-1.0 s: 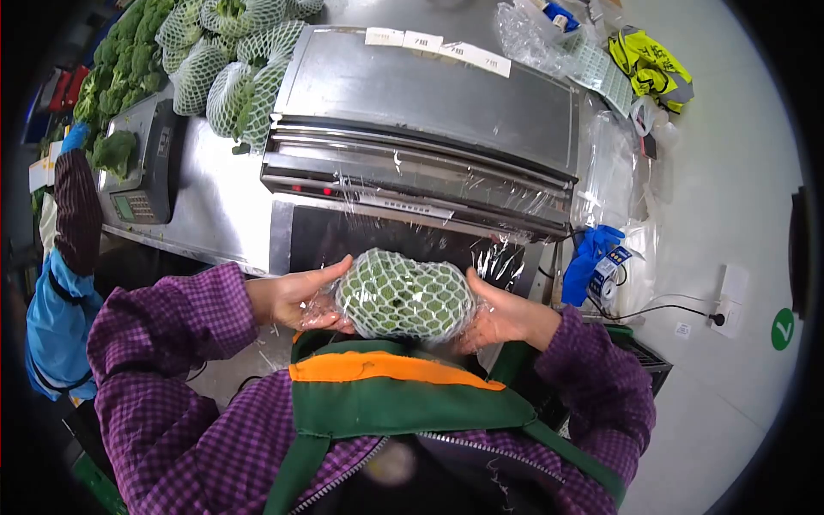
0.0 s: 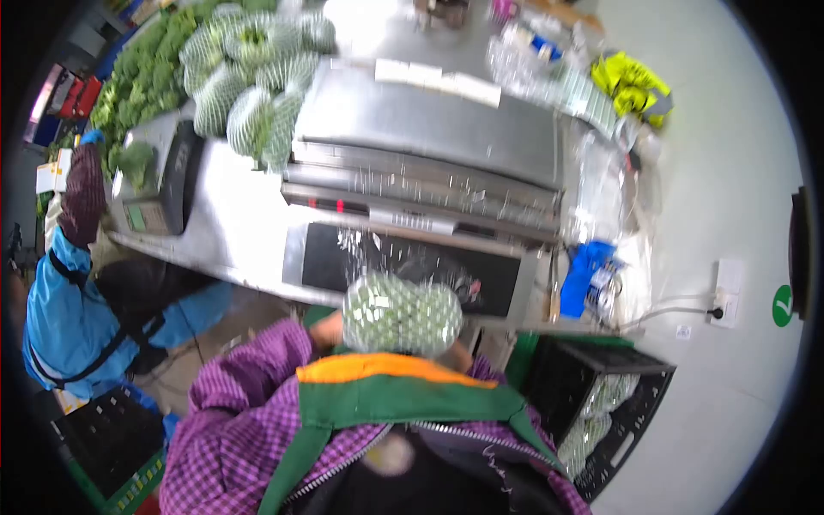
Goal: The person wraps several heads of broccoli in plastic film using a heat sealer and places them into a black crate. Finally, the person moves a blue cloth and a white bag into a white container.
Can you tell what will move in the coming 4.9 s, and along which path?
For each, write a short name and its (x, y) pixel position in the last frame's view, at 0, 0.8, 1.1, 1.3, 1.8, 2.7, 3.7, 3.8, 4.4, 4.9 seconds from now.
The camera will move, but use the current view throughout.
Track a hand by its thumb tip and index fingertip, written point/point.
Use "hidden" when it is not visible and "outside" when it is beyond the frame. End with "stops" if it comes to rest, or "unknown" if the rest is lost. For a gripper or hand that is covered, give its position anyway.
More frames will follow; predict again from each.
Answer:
film-wrapped broccoli in white foam net: (402, 315) (422, 372) (378, 356) (362, 345) (409, 403) (524, 507) (514, 498) (514, 498) (514, 498) hidden
left hand: (383, 313)/(390, 316) (444, 308)/(465, 348) (374, 270)/(409, 303) (362, 243)/(398, 275) (386, 346)/(416, 331) (535, 487)/(546, 483) (554, 468)/(562, 461) (559, 459)/(567, 452) outside outside
right hand: (428, 323)/(419, 321) (418, 312)/(387, 296) (397, 402)/(359, 343) (388, 367)/(383, 309) (431, 434)/(444, 390) outside/(537, 504) outside outside outside outside

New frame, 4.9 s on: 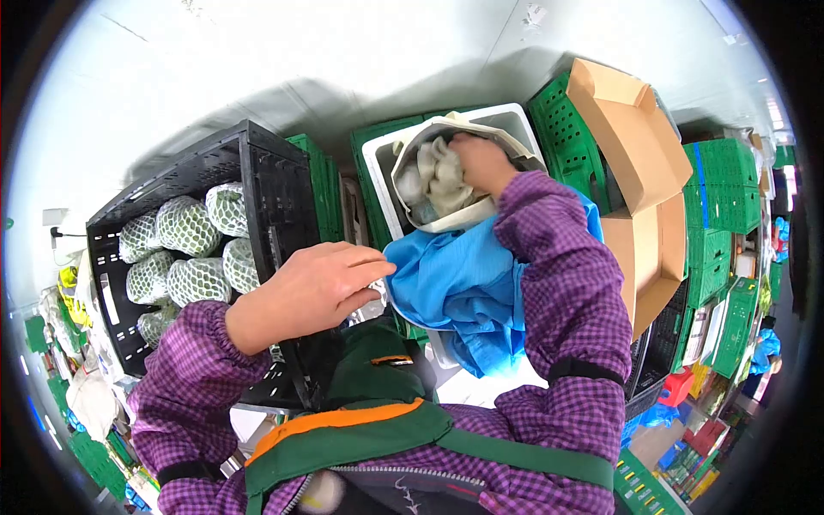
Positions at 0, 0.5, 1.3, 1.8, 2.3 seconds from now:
crumpled beige cloth: (444, 178) (540, 138) (558, 160) (562, 161) (545, 164)
off-white tote bag: (457, 174) (450, 168) (438, 188) (442, 190) (437, 180)
left hand: (374, 298)/(390, 272) (420, 212)/(431, 201) (458, 221)/(459, 208) (441, 211)/(444, 203) (426, 183)/(423, 181)
right hand: (461, 171)/(451, 151) (576, 134)/(569, 104) (605, 194)/(604, 157) (604, 206)/(602, 167) (593, 197)/(596, 157)

